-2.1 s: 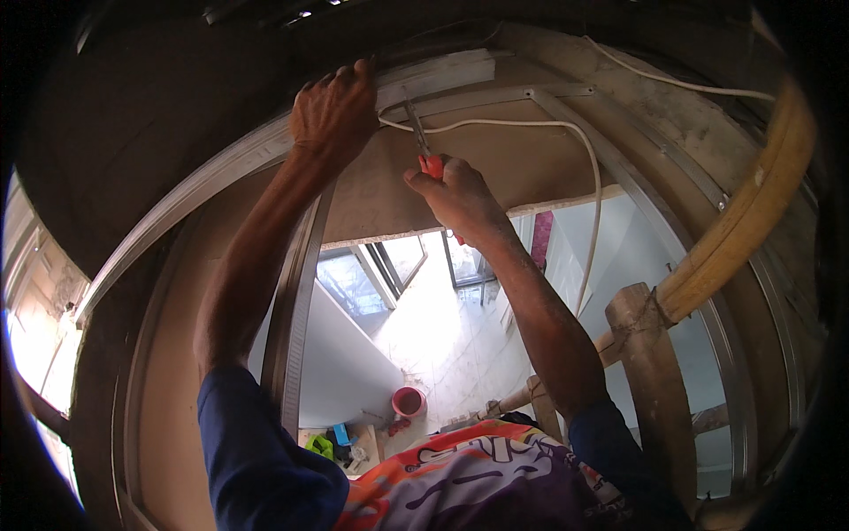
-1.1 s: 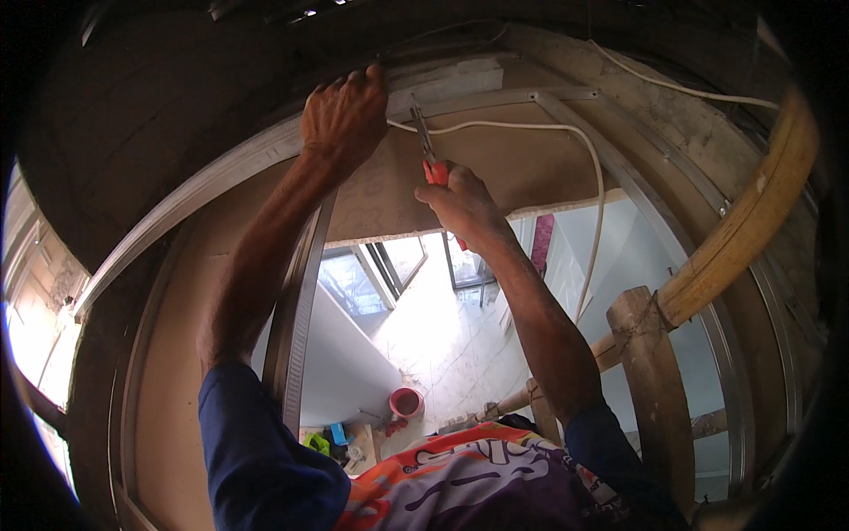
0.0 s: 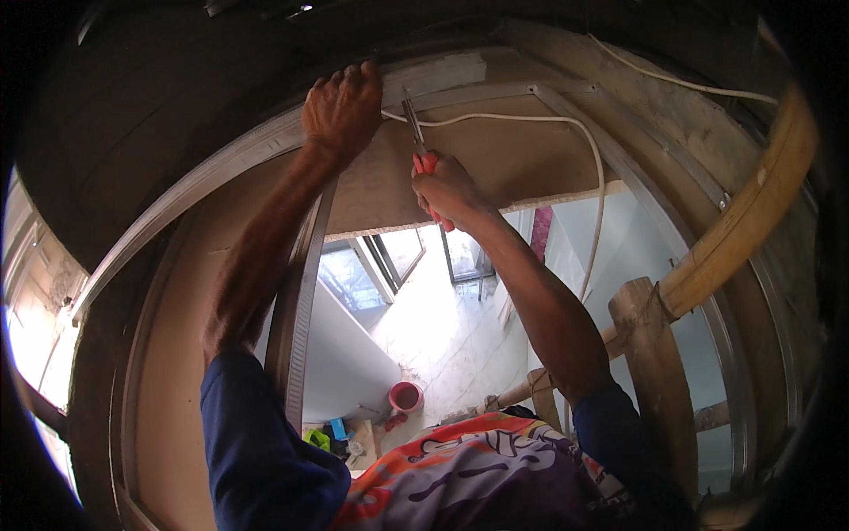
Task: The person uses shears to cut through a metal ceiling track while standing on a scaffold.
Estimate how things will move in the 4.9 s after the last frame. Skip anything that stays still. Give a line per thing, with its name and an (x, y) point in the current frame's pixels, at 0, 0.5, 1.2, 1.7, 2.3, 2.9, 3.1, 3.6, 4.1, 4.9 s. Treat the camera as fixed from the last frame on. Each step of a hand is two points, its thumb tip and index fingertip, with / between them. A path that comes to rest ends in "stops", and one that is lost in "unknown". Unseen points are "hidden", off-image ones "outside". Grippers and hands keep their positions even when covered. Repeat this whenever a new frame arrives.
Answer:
red-handled metal shears: (421, 149) (415, 123) (434, 124) (432, 127) (431, 130) (438, 117) (430, 122) (440, 127) (436, 117) (435, 120)
long metal ceiling track: (241, 155) (230, 133) (231, 131) (238, 129) (242, 132) (197, 152) (189, 162) (232, 118) (239, 122) (244, 122)
left hand: (366, 92)/(364, 80) (356, 76)/(349, 53) (376, 73)/(360, 45) (370, 68)/(359, 50) (374, 66)/(362, 52) (359, 83)/(361, 57) (361, 87)/(361, 59) (366, 57)/(352, 31) (367, 64)/(358, 42) (380, 62)/(366, 44)
right hand: (420, 185)/(421, 185) (410, 147)/(414, 154) (414, 142)/(425, 149) (419, 144)/(433, 156) (416, 148)/(429, 159) (423, 123)/(433, 121) (410, 134)/(421, 130) (424, 146)/(441, 151) (415, 132)/(439, 151) (420, 133)/(430, 145)

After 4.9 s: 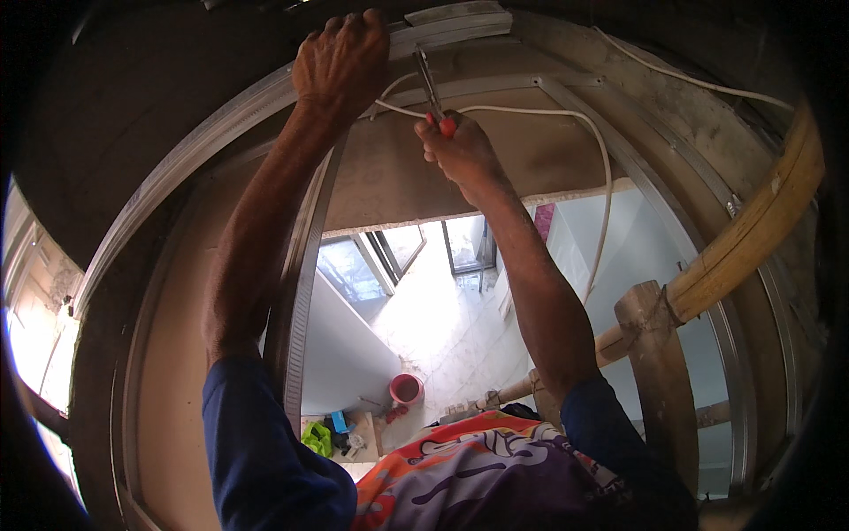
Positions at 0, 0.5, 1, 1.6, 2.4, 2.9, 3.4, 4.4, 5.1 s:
red-handled metal shears: (438, 112) (453, 91) (525, 67) (439, 106) (433, 109) (434, 116) (417, 111) (550, 87) (498, 124)
long metal ceiling track: (236, 115) (229, 102) (155, 148) (218, 115) (244, 118) (240, 118) (234, 112) (211, 143) (164, 184)
short metal track offcut: hidden hidden outside (454, 8) (466, 32) (463, 32) (456, 25) (434, 41) (408, 87)
left hand: (379, 50)/(364, 32) (386, 33)/(372, 1) (322, 49)/(311, 14) (378, 42)/(359, 5) (375, 49)/(374, 36) (372, 45)/(372, 35) (370, 41)/(366, 29) (336, 67)/(338, 57) (287, 117)/(291, 84)
right hand: (421, 125)/(432, 138) (428, 109)/(440, 116) (483, 73)/(487, 81) (419, 127)/(443, 145) (416, 120)/(435, 143) (417, 130)/(441, 137) (395, 124)/(405, 137) (552, 121)/(562, 96) (505, 163)/(502, 156)

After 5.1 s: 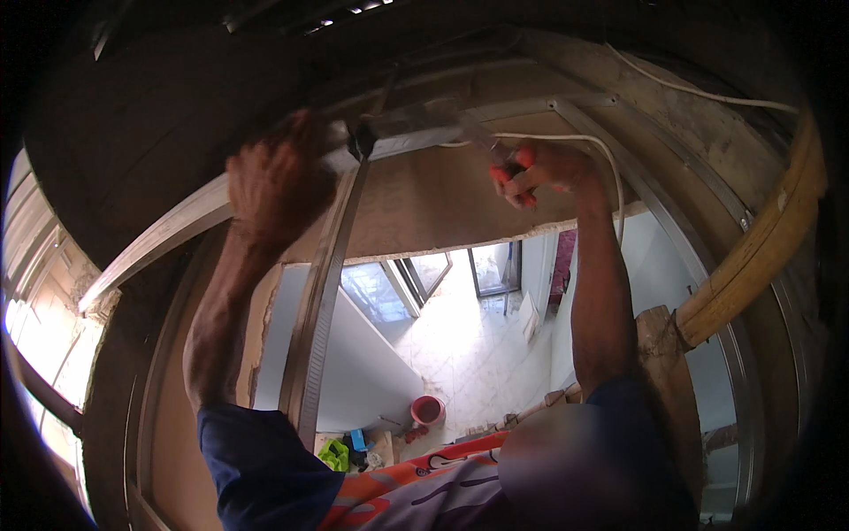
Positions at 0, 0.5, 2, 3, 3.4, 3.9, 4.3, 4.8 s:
red-handled metal shears: (503, 158) (493, 167) (486, 96) (520, 178) (392, 262) (430, 252) (434, 256) (421, 250)
long metal ceiling track: (196, 215) (194, 172) (225, 192) (261, 267) (168, 308) (186, 324) (174, 336) (191, 315)
short metal track offcut: (415, 129) (403, 49) (429, 172) stops
left hand: (307, 158)/(309, 129) (306, 87)/(302, 64) (354, 131)/(340, 117) (338, 279)/(346, 266) (272, 326)/(277, 290) (287, 352)/(289, 327) (263, 338)/(247, 306) (221, 316)/(221, 324)
right hand: (510, 195)/(508, 189) (480, 203)/(490, 182) (462, 110)/(468, 112) (506, 226)/(494, 190) (404, 296)/(396, 271) (434, 289)/(428, 265) (442, 292)/(433, 269) (424, 292)/(411, 277)

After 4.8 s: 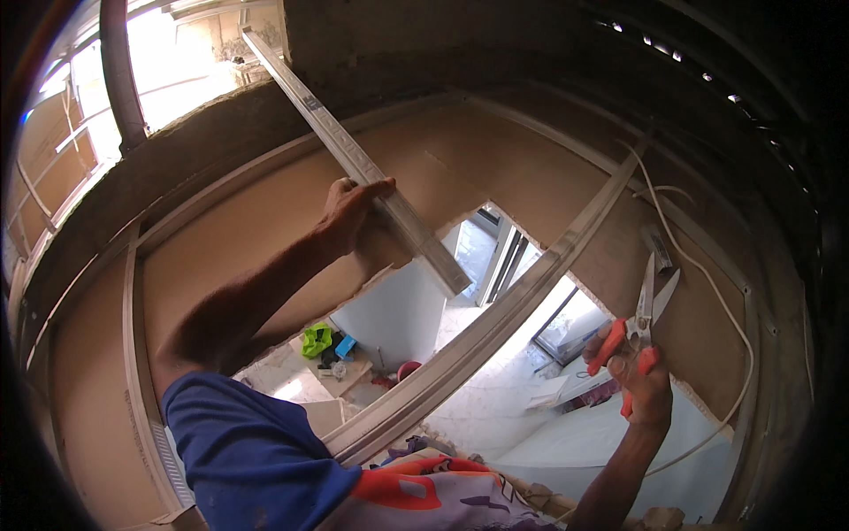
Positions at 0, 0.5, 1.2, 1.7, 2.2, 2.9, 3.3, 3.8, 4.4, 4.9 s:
red-handled metal shears: (638, 329) (603, 289) (667, 374) (664, 462) (621, 443) (580, 406) (572, 403) (566, 389) (563, 362) (570, 366)
long metal ceiling track: (348, 153) (332, 102) outside (618, 108) (588, 155) (579, 158) (603, 173) (607, 190) stops
left hand: (381, 183)/(368, 186) (378, 93)/(376, 98) (619, 149)/(575, 91) (654, 238)/(639, 190) (623, 206)/(588, 176) (608, 174)/(564, 160) (620, 176)/(585, 148) (629, 193)/(593, 151) (624, 192)/(602, 148) (625, 186)/(596, 160)
right hand: (611, 366)/(604, 337) (579, 347)/(575, 303) (637, 409)/(641, 366) (632, 479)/(644, 459) (583, 470)/(594, 432) (550, 428)/(553, 412) (544, 425)/(552, 408) (538, 409)/(553, 395) (536, 373)/(556, 365) (537, 386)/(546, 387)

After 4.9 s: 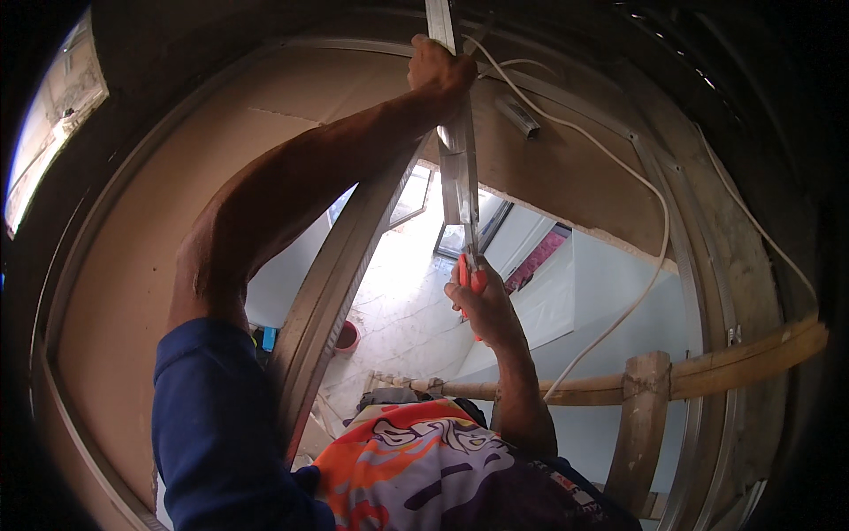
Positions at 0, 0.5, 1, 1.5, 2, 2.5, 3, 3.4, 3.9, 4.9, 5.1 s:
red-handled metal shears: (471, 255) (476, 266) (464, 263) (458, 257) (469, 260) (472, 262) (469, 274) (468, 260) (468, 261) (469, 273) (470, 267)
long metal ceiling track: (451, 77) (452, 85) (442, 92) (441, 87) (447, 81) (448, 94) (462, 108) (461, 104) (455, 98) (441, 100) (444, 110)
left hand: (467, 65)/(430, 52) (479, 64)/(436, 50) (464, 64)/(422, 47) (464, 64)/(422, 46) (473, 58)/(432, 48) (472, 53)/(445, 45) (482, 58)/(461, 49) (482, 63)/(449, 48) (474, 57)/(453, 50) (464, 48)/(456, 55) (466, 62)/(457, 67)
right hand: (446, 288)/(457, 285) (460, 308)/(460, 287) (443, 300)/(449, 270) (442, 296)/(442, 281) (449, 297)/(451, 287) (453, 300)/(457, 280) (451, 307)/(455, 302) (452, 284)/(455, 276) (449, 292)/(453, 287) (456, 321)/(450, 284) (454, 311)/(453, 272)

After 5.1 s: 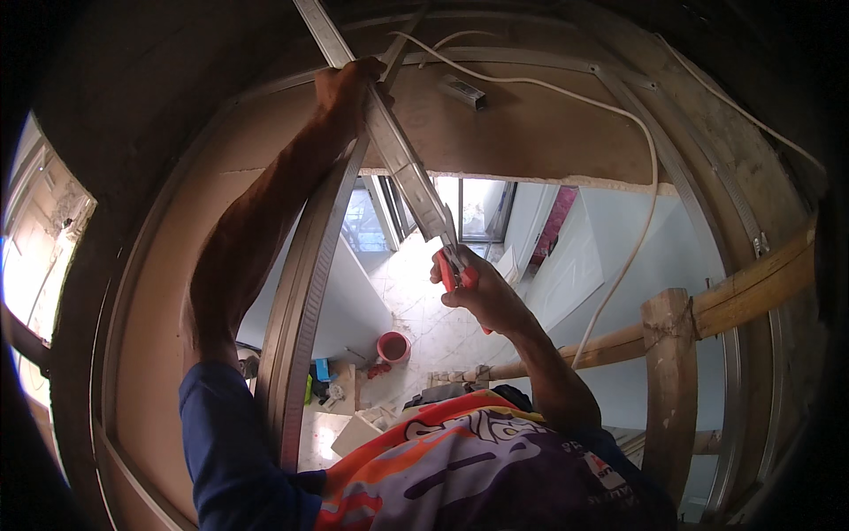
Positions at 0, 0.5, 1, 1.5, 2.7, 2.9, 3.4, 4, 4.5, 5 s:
red-handled metal shears: (450, 255) (442, 260) (446, 258) (446, 264) (440, 263) (443, 263) (441, 268) (465, 243) (457, 246) (453, 261)
long metal ceiling track: (375, 117) (368, 118) (367, 123) (367, 118) (374, 126) (381, 128) (380, 126) (388, 84) (377, 98) (378, 101)
left hand: (376, 65)/(373, 72) (370, 67)/(365, 76) (368, 70)/(367, 82) (365, 55)/(369, 63) (375, 60)/(355, 77) (388, 63)/(345, 68) (381, 62)/(371, 75) (376, 14)/(387, 13) (367, 29)/(370, 35) (370, 37)/(376, 44)
right hand: (445, 303)/(435, 265) (436, 308)/(428, 272) (441, 306)/(436, 276) (441, 312)/(441, 285) (434, 306)/(432, 278) (434, 306)/(433, 282) (430, 313)/(426, 304) (444, 280)/(441, 273) (444, 284)/(446, 286) (439, 297)/(442, 297)

